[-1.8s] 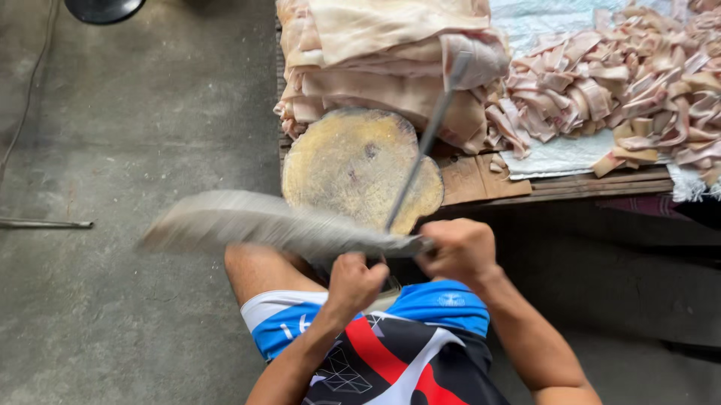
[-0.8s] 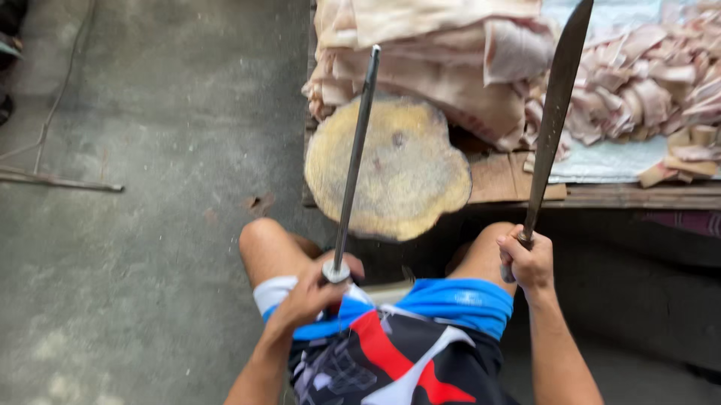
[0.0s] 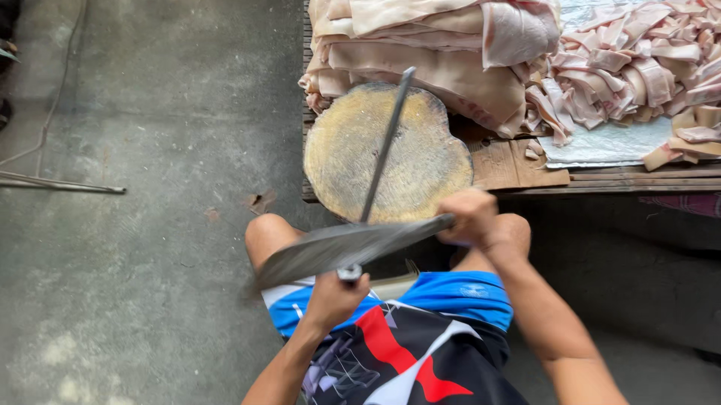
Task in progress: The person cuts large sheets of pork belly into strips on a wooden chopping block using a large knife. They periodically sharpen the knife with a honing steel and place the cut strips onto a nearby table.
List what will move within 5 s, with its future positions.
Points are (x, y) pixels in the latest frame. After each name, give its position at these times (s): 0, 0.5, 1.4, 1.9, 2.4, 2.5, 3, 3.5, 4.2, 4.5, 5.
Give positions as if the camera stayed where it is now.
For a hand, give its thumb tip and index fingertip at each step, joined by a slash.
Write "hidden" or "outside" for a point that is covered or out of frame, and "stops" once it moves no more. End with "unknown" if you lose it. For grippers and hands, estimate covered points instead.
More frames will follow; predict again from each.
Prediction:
large knife: (360, 244) (357, 262) (281, 278) (267, 289) (312, 224) (277, 323) (292, 224) (432, 145) (267, 270) (477, 127) (477, 164)
honing steel: (379, 178) (394, 187) (387, 191) (399, 193) (381, 191) (421, 193) (382, 175) (327, 189) (411, 180) (334, 200) (370, 207)
left hand: (366, 284)/(357, 292) (371, 297)/(364, 301) (373, 293)/(367, 296) (379, 295)/(370, 299) (365, 298)/(365, 294) (376, 299)/(376, 294) (372, 290)/(363, 298) (334, 278)/(326, 283) (373, 285)/(368, 285) (321, 288)/(322, 290) (341, 293)/(342, 290)
right hand: (438, 217)/(443, 218) (443, 239)/(443, 231) (421, 260)/(424, 255) (413, 275)/(417, 271) (425, 258)/(431, 253) (409, 268)/(416, 261) (416, 250)/(429, 248) (456, 213)/(457, 213) (406, 254)/(413, 249) (497, 198)/(502, 195) (503, 208)/(505, 207)

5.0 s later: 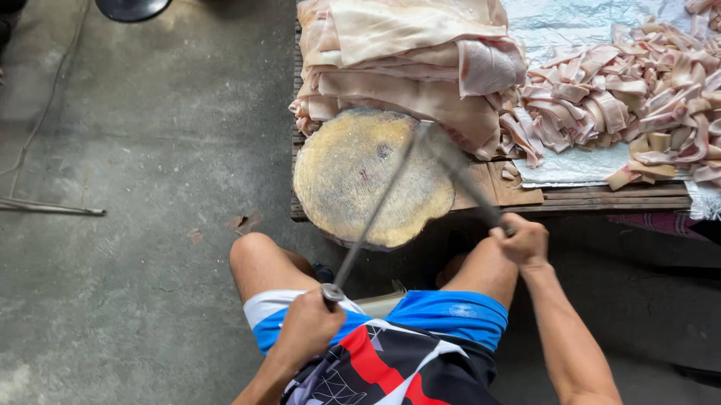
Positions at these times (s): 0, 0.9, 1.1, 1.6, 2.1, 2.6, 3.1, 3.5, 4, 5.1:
large knife: (470, 183) (299, 261) (450, 219) (560, 225) (515, 223) (473, 214) (508, 205) (443, 209) (424, 204) (433, 142)
honing steel: (374, 217) (448, 204) (415, 196) (552, 175) (565, 148) stops
long pork belly sheet: (426, 29) (426, 29) (426, 29) (426, 29) (431, 41) (478, 21) (454, 10) (381, 183) (383, 183) (371, 191)
left hand: (336, 303)/(338, 300) (373, 291)/(368, 288) (356, 277)/(350, 274) (479, 200)/(479, 199) (472, 98)/(480, 82) (434, 29)/(435, 38) outside (312, 223)/(302, 210) (316, 190)/(316, 180) (289, 200)/(290, 194)
right hand: (493, 226)/(495, 225) (408, 267)/(416, 267) (464, 260)/(469, 262) (500, 279)/(504, 285) (475, 269)/(480, 276) (446, 267)/(454, 272) (473, 258)/(479, 264) (437, 265)/(442, 269) (434, 254)/(442, 227) (450, 252)/(462, 218)

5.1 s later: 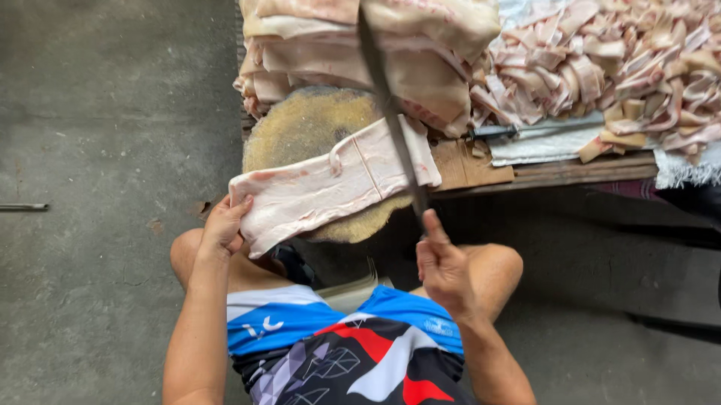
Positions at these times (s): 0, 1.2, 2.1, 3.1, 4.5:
large knife: (394, 129) (367, 131) (367, 176) (359, 194) (382, 142)
long pork belly sheet: (336, 183) (337, 175) (282, 182) (313, 182) (328, 199)
left hand: (250, 197)/(253, 189) (258, 193)/(259, 182) (229, 172)/(251, 155) (280, 174)/(300, 166) (284, 199)/(285, 190)
right hand: (418, 249)/(429, 212) (397, 244)/(403, 205) (394, 245)/(393, 218) (382, 257)/(379, 233) (410, 262)/(419, 232)

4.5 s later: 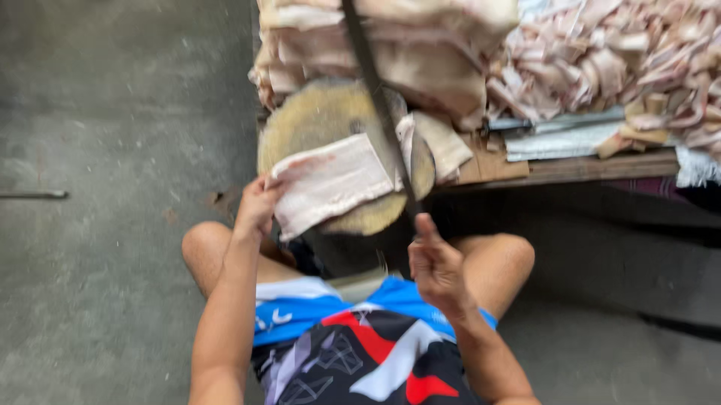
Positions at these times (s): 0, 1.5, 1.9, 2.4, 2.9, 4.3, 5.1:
large knife: (389, 124) (363, 174) (384, 151) (382, 112) (353, 174) (365, 169) (533, 84)
long pork belly sheet: (332, 183) (332, 181) (333, 182) (334, 178) (328, 177) (338, 164) (331, 169)
left hand: (287, 183)/(288, 174) (298, 179)/(297, 166) (309, 172)/(310, 163) (302, 171)/(303, 160) (296, 172)/(296, 163) (313, 177)/(311, 164) (309, 175)/(309, 178)
right hand: (417, 250)/(427, 219) (385, 247)/(385, 222) (398, 228)/(403, 198) (416, 253)/(424, 218) (382, 246)/(379, 220) (385, 242)/(386, 213) (428, 265)/(411, 259)

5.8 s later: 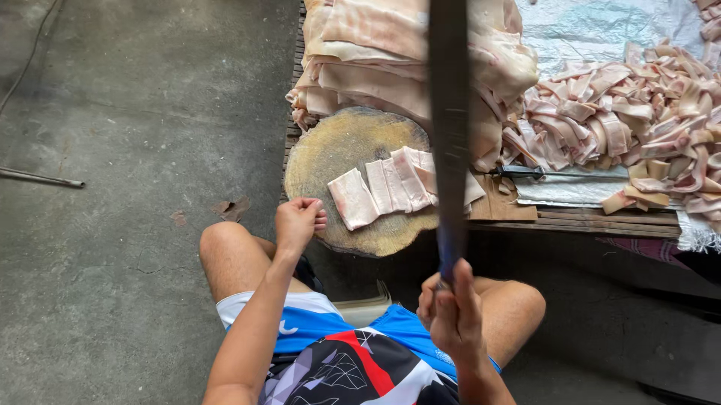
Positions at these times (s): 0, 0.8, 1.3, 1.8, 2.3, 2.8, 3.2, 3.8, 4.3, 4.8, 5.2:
large knife: (449, 146) (374, 226) (362, 202) (372, 196) (481, 211) (471, 210) (429, 214) (469, 214) (502, 229) (477, 212) (481, 227)
bunch of pork strips: (401, 182) (401, 182) (401, 182) (401, 182) (417, 184) (387, 192) (377, 200) (359, 141) (470, 131) (578, 121) (578, 121)
single pork strip: hidden hidden hidden hidden hidden hidden hidden (401, 188) (401, 188) (421, 179) (462, 177)
left hand: (319, 200)/(321, 203) (351, 208)/(337, 176) (355, 218)/(338, 187) (366, 211)/(362, 209) (410, 212)/(446, 186) (333, 219)/(392, 191) (346, 207)/(371, 193) (346, 166)/(340, 149) (473, 176)/(479, 142) (411, 188)/(401, 176) (449, 201)/(442, 185)
right hand: (441, 295)/(457, 262) (403, 303)/(403, 271) (378, 274)/(381, 244) (385, 261)/(391, 231) (458, 273)/(463, 255) (449, 268)/(459, 247) (417, 268)/(429, 242) (440, 271)/(456, 249) (452, 274)/(465, 262) (445, 267)/(461, 247) (450, 264)/(465, 249)

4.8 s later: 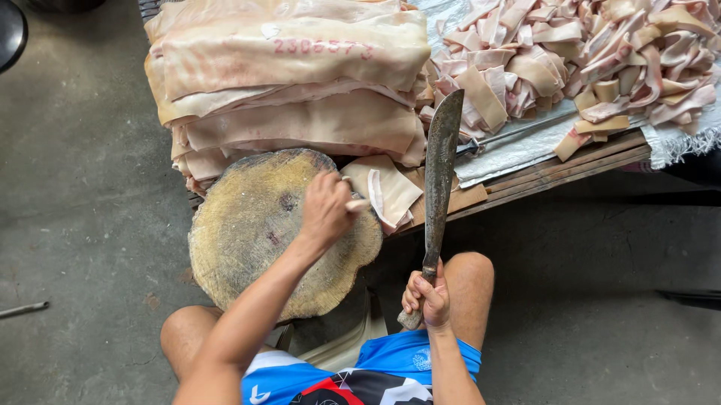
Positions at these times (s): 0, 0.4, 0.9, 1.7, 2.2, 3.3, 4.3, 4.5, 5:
large knife: (436, 205) (447, 215) (464, 203) (424, 217) (331, 205) (346, 230) (364, 215) (413, 202) (471, 205)
square pork belly piece: (385, 189) (385, 189) (379, 172) (302, 253) (286, 260) (280, 256) (274, 254) (268, 264) (268, 264)
single pork strip: (351, 204) (404, 176) hidden hidden hidden hidden hidden hidden hidden
left hand: (355, 202)/(340, 192) (405, 196)/(393, 178) (400, 207)/(393, 173) (301, 190)/(307, 168) (265, 257)/(236, 249) (239, 226)/(236, 213) (231, 229)/(226, 217) (255, 225)/(253, 216) (424, 170)/(427, 146)
right hand: (418, 279)/(429, 249) (425, 269)/(437, 244) (433, 266)/(447, 241) (419, 296)/(428, 261) (372, 296)/(370, 266) (377, 278)/(371, 248) (385, 273)/(386, 238) (421, 267)/(422, 236) (457, 264)/(445, 252)

